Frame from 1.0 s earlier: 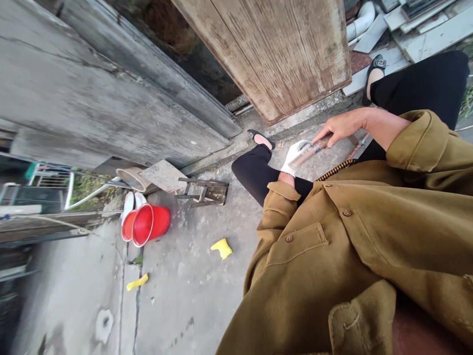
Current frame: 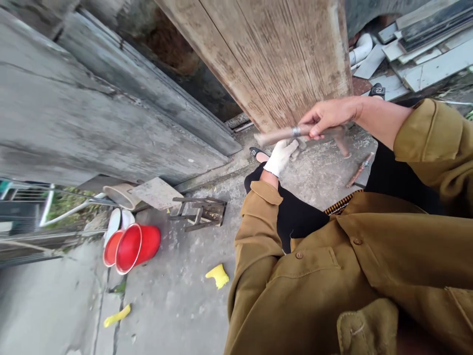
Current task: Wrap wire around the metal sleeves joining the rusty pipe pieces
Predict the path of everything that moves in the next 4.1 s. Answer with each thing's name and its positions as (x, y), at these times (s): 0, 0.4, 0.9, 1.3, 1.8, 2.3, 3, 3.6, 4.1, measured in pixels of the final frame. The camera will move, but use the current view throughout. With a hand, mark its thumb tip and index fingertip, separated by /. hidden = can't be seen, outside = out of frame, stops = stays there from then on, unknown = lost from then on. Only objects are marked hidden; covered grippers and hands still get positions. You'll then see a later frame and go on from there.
brown forked pipe piece with metal band: (305, 130) (313, 126) (327, 146) (315, 135) (302, 85) (311, 76) (314, 81) (313, 90) (303, 99)
thin silver wire: hidden hidden hidden hidden (303, 118) (298, 134) (302, 124) (298, 125) hidden
right hand: (307, 138)/(304, 137) (316, 128)/(312, 129) (333, 145)/(328, 151) (315, 139)/(310, 142) (305, 88)/(296, 94) (311, 82)/(307, 84) (311, 86)/(310, 86) (305, 93)/(310, 90) (296, 103)/(300, 100)

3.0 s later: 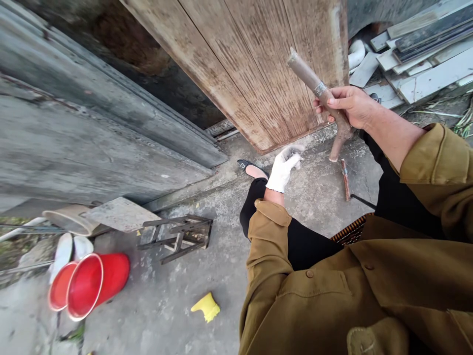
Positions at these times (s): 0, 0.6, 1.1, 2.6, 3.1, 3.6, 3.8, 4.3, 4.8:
brown forked pipe piece with metal band: (326, 99) (323, 108) (313, 118) (384, 52) (307, 134) (312, 142) (318, 134) (340, 171) (326, 133)
left hand: (299, 152)/(303, 149) (290, 159)/(296, 155) (312, 157)/(309, 150) unknown
right hand: (322, 104)/(321, 103) (315, 111)/(319, 107) (306, 123)/(309, 119) (372, 64)/(374, 61) (307, 145)/(302, 139) (306, 148)/(306, 149) (317, 141)/(317, 139) (348, 169)/(344, 172) (317, 146)/(317, 139)

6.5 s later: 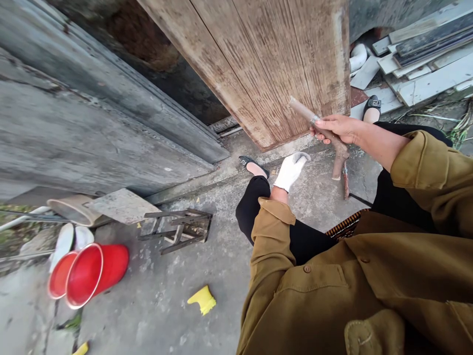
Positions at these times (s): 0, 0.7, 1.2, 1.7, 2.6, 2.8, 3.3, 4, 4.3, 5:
brown forked pipe piece with metal band: (321, 127) (335, 166) (318, 129) (339, 171) (326, 118) (327, 121) (322, 138) (321, 134) (316, 141) (327, 129)
thin silver wire: hidden hidden hidden hidden (328, 156) (325, 159) (305, 154) (304, 148) (300, 152) (296, 141)
left hand: (306, 159)/(309, 161) (310, 162)/(314, 165) (322, 161)/(321, 166) (311, 162)/(313, 164) (312, 158)/(315, 160) (314, 163)/(315, 164) (302, 163)/(303, 163) (293, 150)/(294, 152) (289, 148)/(290, 155) (270, 148)/(273, 150)
right hand: (308, 126)/(314, 133) (342, 167)/(340, 168) (316, 135)/(316, 128) (317, 149)/(317, 143) (317, 112)/(317, 120) (318, 124)/(318, 129) (317, 145)/(313, 146) (310, 129)/(313, 133) (306, 143)/(308, 144) (319, 120)/(320, 124)

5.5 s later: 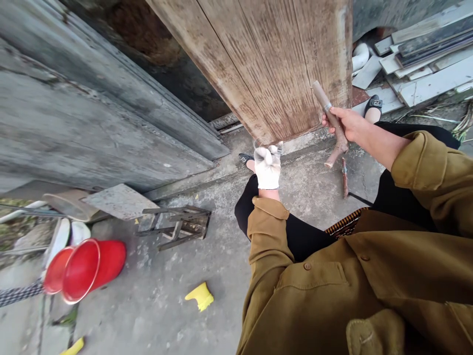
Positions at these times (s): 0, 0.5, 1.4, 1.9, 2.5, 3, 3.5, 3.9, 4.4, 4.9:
brown forked pipe piece with metal band: (332, 117) (358, 95) (425, 37) outside (384, 65) (410, 59) (344, 140) (338, 66) (345, 75) (353, 85)
thin silver wire: (294, 137) (280, 213) (283, 134) (297, 130) (338, 117) (326, 133) (314, 138) (314, 136) (299, 183) (311, 169)
left hand: (268, 147)/(268, 159) (290, 186)/(292, 188) (206, 172)/(228, 168) (223, 154)/(208, 148) (342, 137)/(342, 143) (329, 118)/(321, 131) (312, 131)/(308, 138) (312, 126)/(313, 133) (322, 132)/(319, 141) (321, 120)/(321, 128)

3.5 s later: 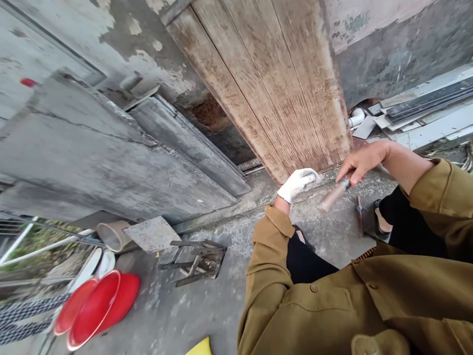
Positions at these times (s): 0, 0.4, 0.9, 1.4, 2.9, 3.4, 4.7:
brown forked pipe piece with metal band: (346, 183) (335, 135) (340, 141) (345, 149) (335, 147) (333, 148) (329, 156)
thin silver wire: (324, 180) (324, 179) (313, 217) (323, 206) (325, 164) (322, 165) (321, 169)
left hand: (321, 176)/(319, 180) (321, 172)/(323, 176) (329, 177)/(328, 182) (328, 168)/(329, 173) (313, 162)/(321, 167) (309, 161)/(319, 171) (320, 177)/(317, 177)
right hand: (354, 188)/(346, 189) (326, 131)/(328, 138) unknown

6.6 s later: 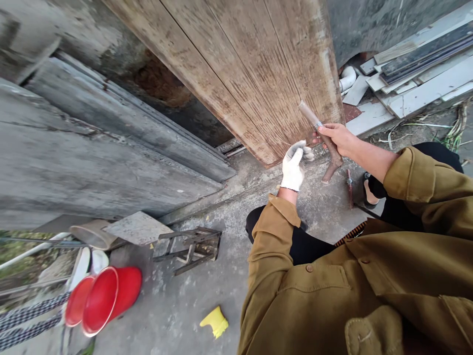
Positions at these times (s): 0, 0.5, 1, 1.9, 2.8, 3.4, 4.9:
brown forked pipe piece with metal band: (324, 134) (322, 134) (317, 143) (318, 137) (326, 130) (340, 109) (310, 143)
thin silver wire: (310, 141) (305, 144) (300, 150) (305, 150) (310, 150) (324, 155) hidden
left hand: (301, 143)/(304, 143) (299, 145)/(296, 146) (291, 149)/(288, 151) (297, 149)/(308, 162) (301, 160)/(300, 159) (317, 161)/(317, 168) unknown
right hand: (314, 129)/(317, 132) (313, 128)/(316, 132) (307, 140)/(310, 141) (310, 141)/(310, 135) (311, 127)/(318, 129) (332, 102)/(332, 108) (302, 147)/(305, 147)

